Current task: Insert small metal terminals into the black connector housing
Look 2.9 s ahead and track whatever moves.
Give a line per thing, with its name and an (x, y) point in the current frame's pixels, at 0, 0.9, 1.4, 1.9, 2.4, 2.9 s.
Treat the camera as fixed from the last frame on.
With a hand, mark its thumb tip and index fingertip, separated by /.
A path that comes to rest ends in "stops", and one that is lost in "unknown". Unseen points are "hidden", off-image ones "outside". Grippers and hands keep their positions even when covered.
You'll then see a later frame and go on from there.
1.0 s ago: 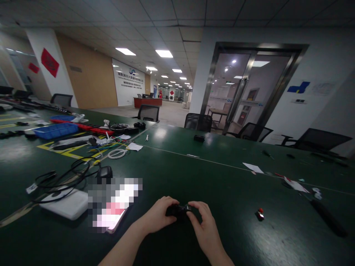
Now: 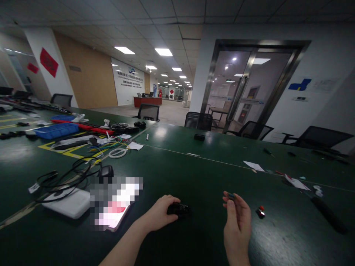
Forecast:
small metal terminal: (231, 197) (221, 196) (184, 209) (183, 211) stops
right hand: (229, 201)/(232, 194) (220, 200)/(222, 193) (188, 216)/(184, 207) (187, 219)/(181, 210) (187, 218)/(182, 213) (189, 223)/(186, 204)

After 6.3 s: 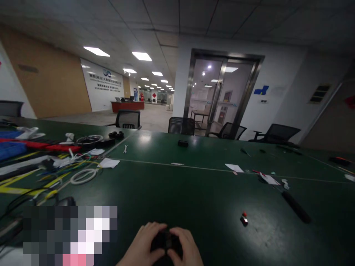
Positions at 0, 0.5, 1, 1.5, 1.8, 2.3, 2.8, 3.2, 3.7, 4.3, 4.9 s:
small metal terminal: hidden (167, 242) (184, 226) (208, 216) (220, 216) (192, 223) (168, 243) stops
right hand: (172, 253)/(167, 235) (170, 252)/(166, 242) (184, 231)/(184, 222) (208, 220)/(209, 211) (220, 219)/(220, 210) (192, 230)/(193, 218) (170, 250)/(167, 239) (170, 252)/(166, 242) (171, 252)/(165, 243) (171, 257)/(168, 238) (172, 255)/(169, 242)

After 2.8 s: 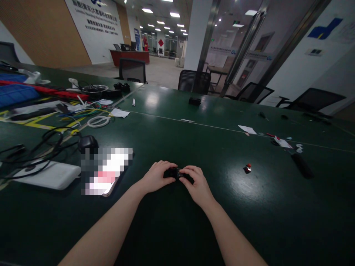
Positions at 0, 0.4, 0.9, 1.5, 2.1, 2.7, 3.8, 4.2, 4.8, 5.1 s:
small metal terminal: (180, 174) (180, 175) (180, 175) (180, 176) (181, 175) (181, 175) (180, 176) (180, 175) (184, 171) (192, 166)
right hand: (182, 178)/(179, 171) (182, 179)/(178, 173) (183, 179)/(178, 174) (182, 183)/(180, 171) (183, 182)/(181, 174) (183, 182)/(181, 173) (185, 182)/(182, 171) (183, 181)/(180, 174) (188, 175)/(185, 170) (194, 170)/(193, 165)

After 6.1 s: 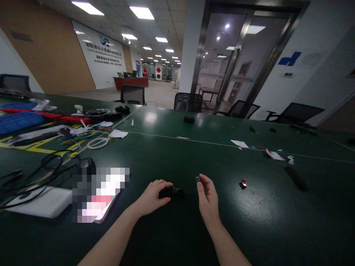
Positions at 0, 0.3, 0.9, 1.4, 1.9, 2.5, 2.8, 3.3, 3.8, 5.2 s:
small metal terminal: (198, 179) (198, 179) (190, 182) (176, 194) (177, 196) (178, 194) (177, 194) (178, 194) (177, 194) (182, 188)
right hand: (199, 183)/(199, 175) (199, 182)/(199, 175) (191, 187)/(191, 180) (178, 199)/(174, 193) (178, 201)/(175, 194) (182, 201)/(181, 185) (183, 201)/(181, 186) (184, 202)/(181, 188) (181, 201)/(177, 192) (185, 192)/(183, 185)

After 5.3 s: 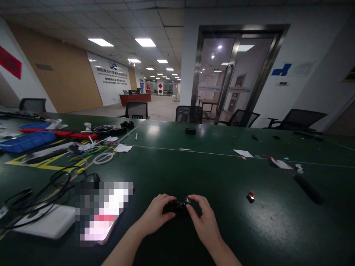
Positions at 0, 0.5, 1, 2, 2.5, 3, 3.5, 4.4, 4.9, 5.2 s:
small metal terminal: (189, 200) (198, 195) (205, 193) (205, 193) (184, 205) (181, 211) (182, 210) stops
right hand: (190, 206)/(188, 198) (198, 200)/(198, 191) (205, 198)/(206, 188) (205, 198)/(206, 189) (187, 209)/(184, 202) (185, 218)/(180, 209) (185, 216)/(181, 208) (187, 217)/(184, 200) stops

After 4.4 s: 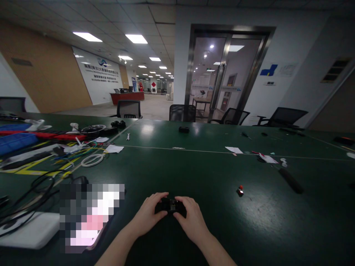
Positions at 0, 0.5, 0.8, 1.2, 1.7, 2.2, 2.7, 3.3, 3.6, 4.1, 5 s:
small metal terminal: (172, 207) (173, 207) (173, 206) (172, 206) (172, 206) (172, 206) (172, 207) (173, 207) (173, 208) (173, 208) (187, 193)
right hand: (177, 214)/(175, 198) (178, 214)/(175, 198) (178, 214)/(175, 199) (178, 213)/(175, 199) (177, 214)/(174, 199) (177, 214)/(175, 199) (177, 214)/(175, 200) (176, 215)/(173, 202) (176, 216)/(172, 206) (177, 213)/(172, 206) (187, 198)/(186, 191)

